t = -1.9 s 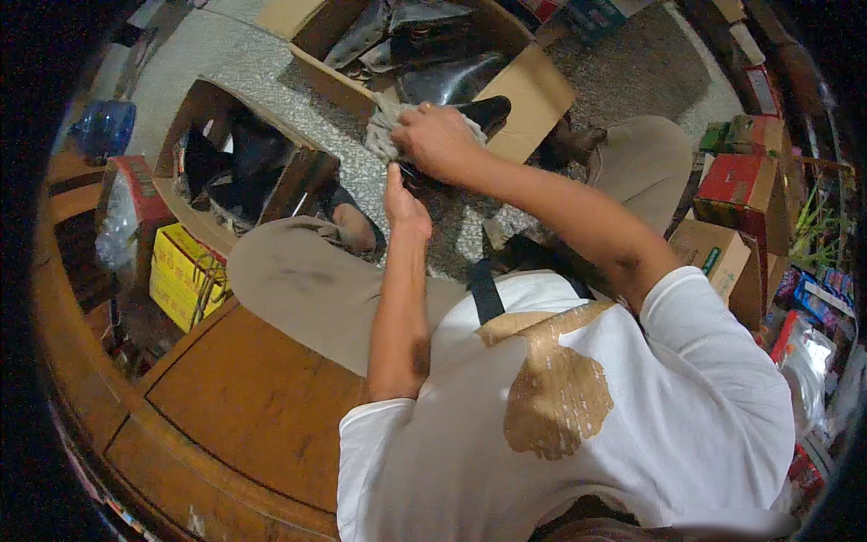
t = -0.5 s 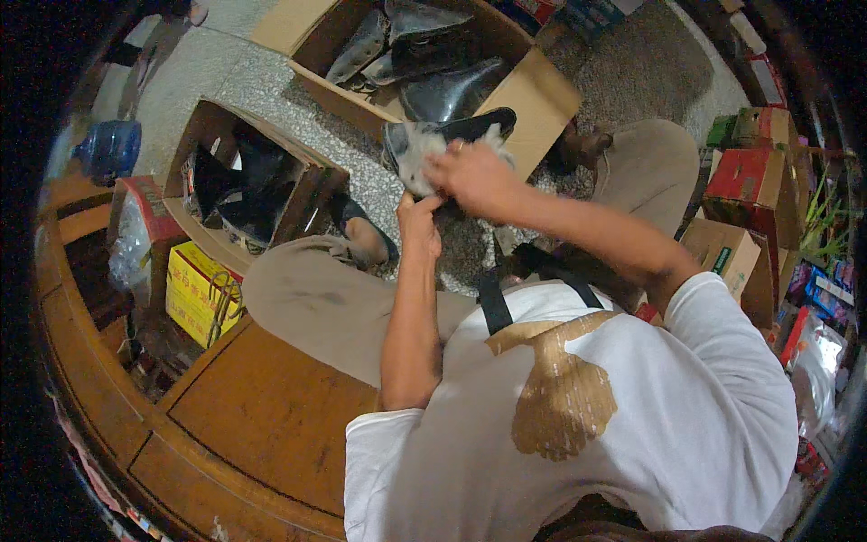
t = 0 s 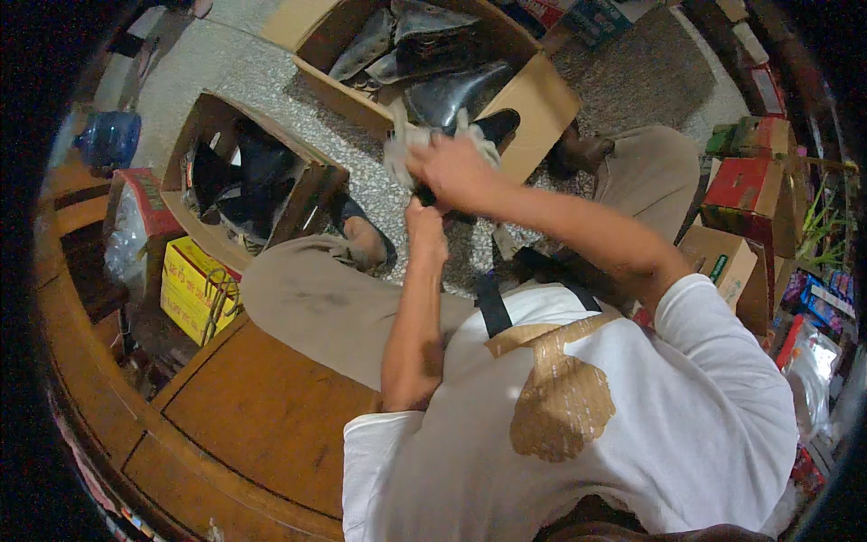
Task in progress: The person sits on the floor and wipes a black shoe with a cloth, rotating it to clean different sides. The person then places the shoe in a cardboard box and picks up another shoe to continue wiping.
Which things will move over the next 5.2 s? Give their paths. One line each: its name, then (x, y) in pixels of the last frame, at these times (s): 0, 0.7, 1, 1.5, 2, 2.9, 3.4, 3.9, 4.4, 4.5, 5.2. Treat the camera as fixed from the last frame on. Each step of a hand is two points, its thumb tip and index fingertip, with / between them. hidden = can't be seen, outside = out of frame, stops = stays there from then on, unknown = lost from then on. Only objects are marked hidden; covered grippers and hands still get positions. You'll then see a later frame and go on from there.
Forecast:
black bicycle saddle: (454, 152) (455, 142) (462, 153) (445, 161) (438, 168) (453, 168) (451, 168) (455, 152) (441, 162) (441, 160) (422, 171)
grey wiping cloth: (413, 149) (419, 155) (415, 145) (450, 84) (465, 115) (482, 115) (461, 116) (541, 86) (523, 121) (513, 131) (458, 168)
left hand: (446, 193)/(436, 181) (444, 190)/(436, 179) (452, 194)/(438, 181) (460, 194)/(442, 177) (423, 172)/(437, 171) (462, 199)/(448, 180) (461, 193)/(449, 181) (448, 189)/(446, 179) (423, 189)/(438, 181) stops
right hand: (433, 173)/(415, 158) (434, 184)/(419, 168) (429, 168)/(417, 157) (464, 90)/(452, 76) (479, 122)/(467, 105) (480, 128)/(481, 126) (475, 130)/(468, 128) (545, 85)/(545, 78) (536, 94)/(519, 96) (529, 101)/(511, 102) (463, 204)/(465, 172)

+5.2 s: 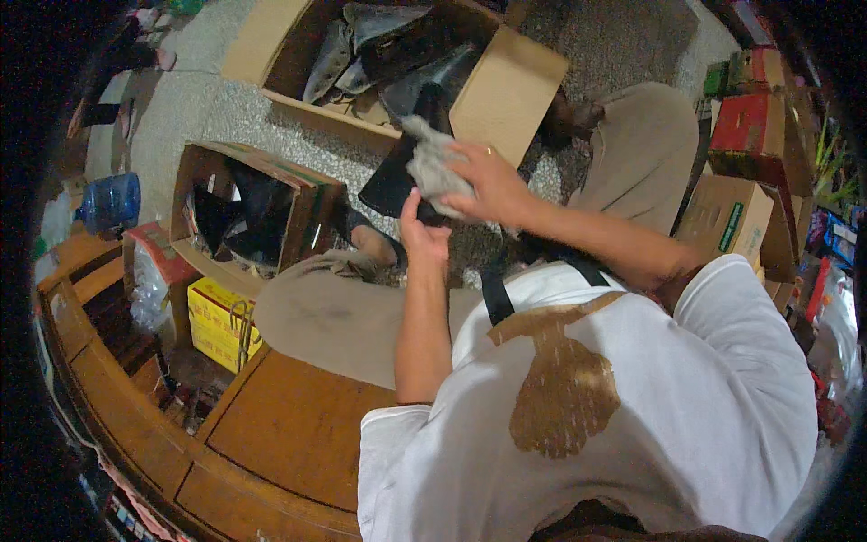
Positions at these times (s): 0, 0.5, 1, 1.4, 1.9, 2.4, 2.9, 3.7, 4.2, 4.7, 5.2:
black bicycle saddle: (406, 173) (397, 176) (416, 176) (412, 174) (421, 171) (424, 178) (427, 168) (433, 156) (425, 171) (420, 158) (410, 139)
grey wiping cloth: (436, 165) (413, 157) (406, 112) (416, 111) (382, 153) (404, 142) (420, 118) (509, 80) (418, 130) (459, 64) (466, 20)
left hand: (414, 190)/(425, 181) (418, 189)/(428, 186) (405, 188)/(416, 182) (390, 189)/(388, 184) (436, 199)/(376, 177) (437, 205)/(375, 187) (436, 204)/(374, 193) (438, 200)/(374, 191) (438, 204)/(380, 197) (416, 193)/(405, 182) (411, 203)/(386, 174)
right hand: (449, 200)/(444, 168) (438, 172)/(421, 149) (432, 116)/(418, 100) (433, 115)/(419, 98) (402, 149)/(381, 132) (426, 146)/(406, 129) (437, 134)/(418, 119) (514, 79)/(510, 72) (450, 137)/(428, 125) (482, 82)/(471, 60) (496, 29)/(481, 14)

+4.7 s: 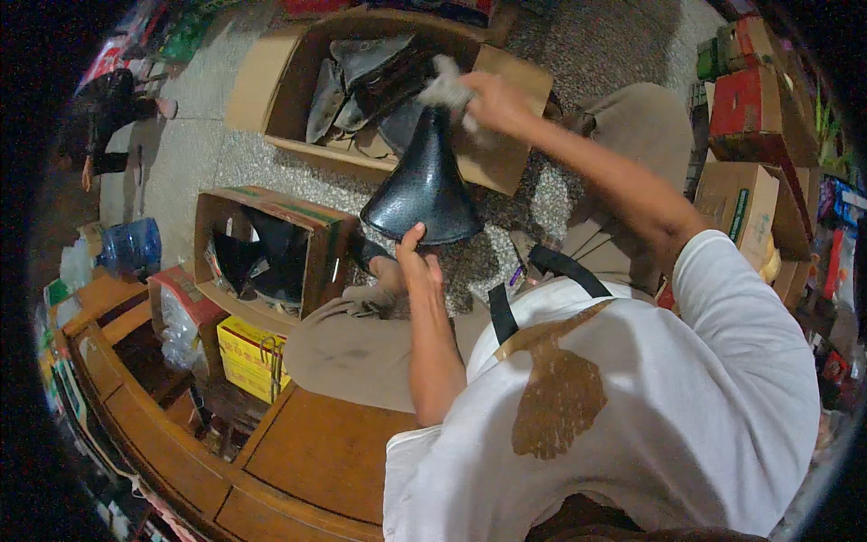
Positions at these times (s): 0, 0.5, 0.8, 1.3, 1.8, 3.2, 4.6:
black bicycle saddle: (424, 187) (410, 172) (412, 171) (421, 178) (389, 176) (431, 189) (401, 182)
grey wiping cloth: (448, 89) (446, 46) (511, 53) (479, 75) (530, 102) (434, 86) (433, 196)
left hand: (424, 222)/(412, 210) (418, 235)/(391, 208) (429, 245)/(381, 213) (431, 249)/(391, 215) (379, 247)/(384, 211) (397, 229)/(413, 195) (410, 217)/(413, 208)
right hand: (474, 104)/(460, 83) (477, 50)/(460, 38) (519, 48)/(504, 17) (490, 79)/(486, 50) (536, 106)/(521, 73) (467, 120)/(444, 77) (456, 219)/(433, 205)

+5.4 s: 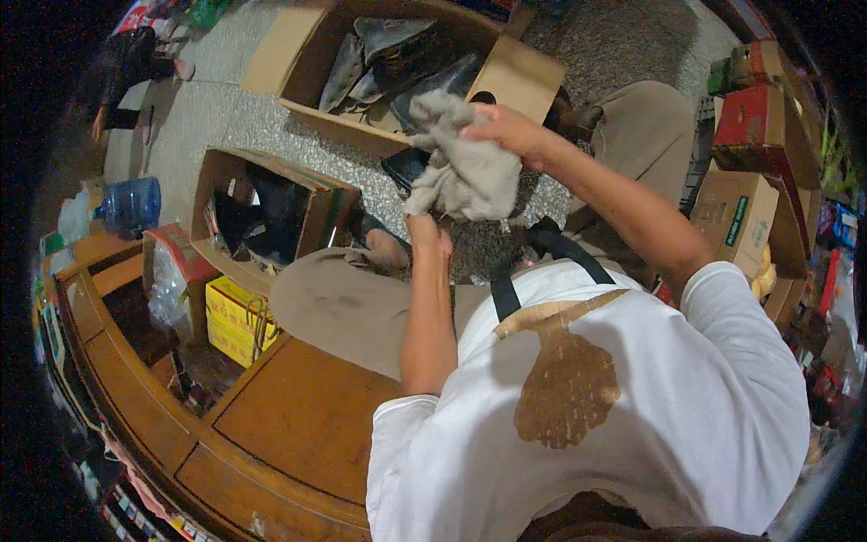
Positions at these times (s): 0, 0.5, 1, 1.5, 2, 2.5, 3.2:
black bicycle saddle: (410, 163) (420, 165) (430, 171) (443, 156) (436, 181) (448, 164) (312, 167)
grey wiping cloth: (462, 163) (441, 162) (429, 145) (500, 185) (399, 145) (491, 159) (540, 127)
left hand: (427, 185)/(433, 172) (414, 182)/(423, 180) (428, 182)/(426, 185) (425, 196)/(422, 193) (402, 189)/(408, 193) (427, 180)/(422, 181) (296, 222)/(299, 210)
right hand: (463, 137)/(449, 130) (451, 175)/(446, 146) (435, 150)/(435, 123) (524, 192)/(502, 165) (413, 153)/(402, 126) (515, 163)/(493, 142) (540, 124)/(531, 109)

